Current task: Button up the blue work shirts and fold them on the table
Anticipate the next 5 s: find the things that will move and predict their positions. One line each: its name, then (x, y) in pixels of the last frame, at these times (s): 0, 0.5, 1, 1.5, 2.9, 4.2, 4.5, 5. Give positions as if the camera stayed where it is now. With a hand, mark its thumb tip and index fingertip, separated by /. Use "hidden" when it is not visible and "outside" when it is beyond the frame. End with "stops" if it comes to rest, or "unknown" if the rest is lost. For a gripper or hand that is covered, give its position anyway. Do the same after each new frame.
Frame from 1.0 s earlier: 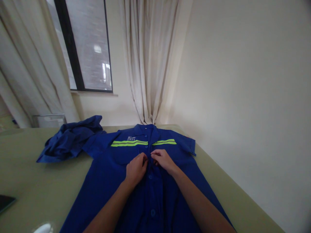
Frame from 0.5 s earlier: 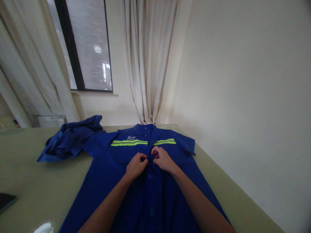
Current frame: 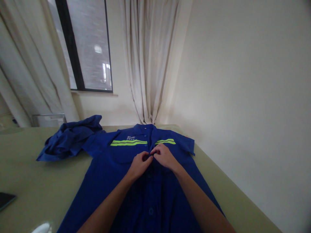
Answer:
blue work shirt with reflective stripes: (148, 176) (148, 176) (148, 176) (149, 176) (148, 177) (148, 176) (149, 177) (151, 186)
left hand: (151, 158)/(152, 157) (151, 153)/(152, 156) (151, 155)/(151, 157) (151, 158)/(147, 151) (145, 158)/(148, 158) (148, 156)/(147, 158) (148, 160)/(150, 160) (146, 170)/(148, 161)
right hand: (157, 155)/(150, 154) (158, 153)/(151, 155) (159, 153)/(151, 152) (158, 155)/(151, 153) (149, 157)/(148, 159) (148, 157)/(149, 158) (149, 157)/(148, 160) (147, 152)/(150, 152)

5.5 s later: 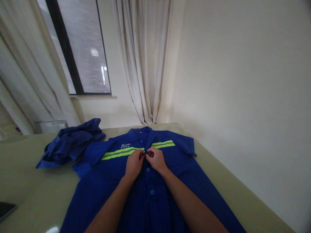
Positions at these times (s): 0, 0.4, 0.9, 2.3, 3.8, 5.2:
left hand: (143, 155)/(145, 154) (142, 155)/(144, 155) (142, 155)/(144, 155) (144, 169)/(145, 160) (142, 150)/(145, 150) (141, 149)/(142, 150)
right hand: (147, 155)/(146, 154) (146, 155)/(144, 155) (146, 155)/(144, 155) (146, 149)/(147, 150) stops

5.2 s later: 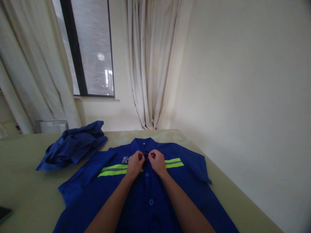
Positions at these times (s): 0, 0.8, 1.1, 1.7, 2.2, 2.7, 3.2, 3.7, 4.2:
blue work shirt with reflective stripes: (150, 194) (149, 195) (148, 195) (149, 196) (150, 196) (149, 195) (148, 195) (145, 194) (159, 189)
left hand: (143, 156)/(144, 157) (143, 156)/(146, 155) (145, 158)/(145, 157) (144, 159)/(145, 156) (143, 157)/(144, 155) (146, 155)/(145, 154) (145, 159)/(148, 157) (141, 156)/(142, 155) (158, 184)/(160, 181)
right hand: (149, 155)/(148, 158) (148, 157)/(146, 157) (150, 154)/(149, 155) (149, 155)/(147, 156) (147, 155)/(145, 155) (149, 156)/(145, 157) (148, 155)/(147, 157) (148, 169)/(144, 162) (147, 157)/(144, 152)

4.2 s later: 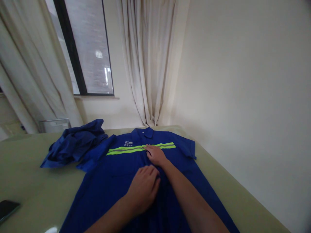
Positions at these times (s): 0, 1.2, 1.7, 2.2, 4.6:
blue work shirt with reflective stripes: (158, 183) (153, 189) (153, 192) (153, 192) hidden
left hand: (156, 178)/(159, 175) outside outside/(180, 224) outside/(170, 226) (161, 168)/(156, 155)
right hand: (147, 153)/(144, 148) outside (162, 203)/(157, 191) (142, 162)/(148, 152) unknown

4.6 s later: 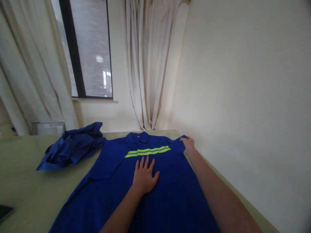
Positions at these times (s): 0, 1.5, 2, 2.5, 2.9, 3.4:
blue work shirt with reflective stripes: hidden (143, 185) (143, 185) (144, 189) (140, 159) (138, 187)
left hand: (159, 171)/(154, 159) (109, 192)/(111, 179) unknown

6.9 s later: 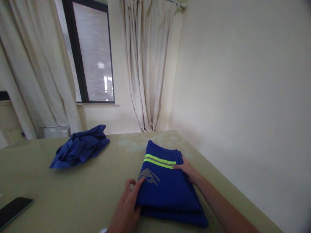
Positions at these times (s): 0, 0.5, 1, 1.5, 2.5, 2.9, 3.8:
blue work shirt with reflective stripes: (167, 183) (163, 187) (160, 185) (165, 187) (166, 176) (168, 171) (174, 144)
crumpled blue work shirt: (80, 148) (80, 148) (80, 148) (80, 148) (80, 148) (80, 148) (131, 168)
left hand: (131, 207)/(143, 180) (123, 195)/(143, 181) (165, 210)/(174, 197) (161, 212)/(163, 187) (186, 218)/(185, 209) (106, 158)/(102, 149) (112, 170)/(117, 166)
right hand: (173, 166)/(174, 157) (174, 168)/(173, 160) (169, 162)/(168, 160) (168, 156)/(168, 146) (170, 172)/(169, 161) (155, 202)/(154, 179) (157, 165)/(150, 159)

